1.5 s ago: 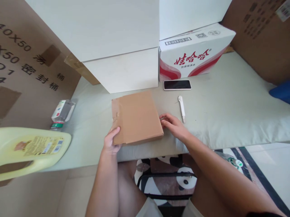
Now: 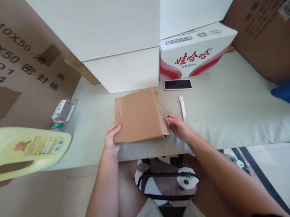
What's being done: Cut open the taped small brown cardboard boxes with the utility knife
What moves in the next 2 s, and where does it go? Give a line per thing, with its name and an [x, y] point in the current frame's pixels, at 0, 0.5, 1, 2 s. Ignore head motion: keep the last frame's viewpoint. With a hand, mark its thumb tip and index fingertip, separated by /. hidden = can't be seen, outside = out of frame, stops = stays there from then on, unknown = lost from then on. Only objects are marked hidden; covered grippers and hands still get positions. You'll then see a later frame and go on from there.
right hand: [165, 119]/[165, 121] [166, 118]/[165, 124] [166, 118]/[165, 124] [167, 117]/[171, 127]

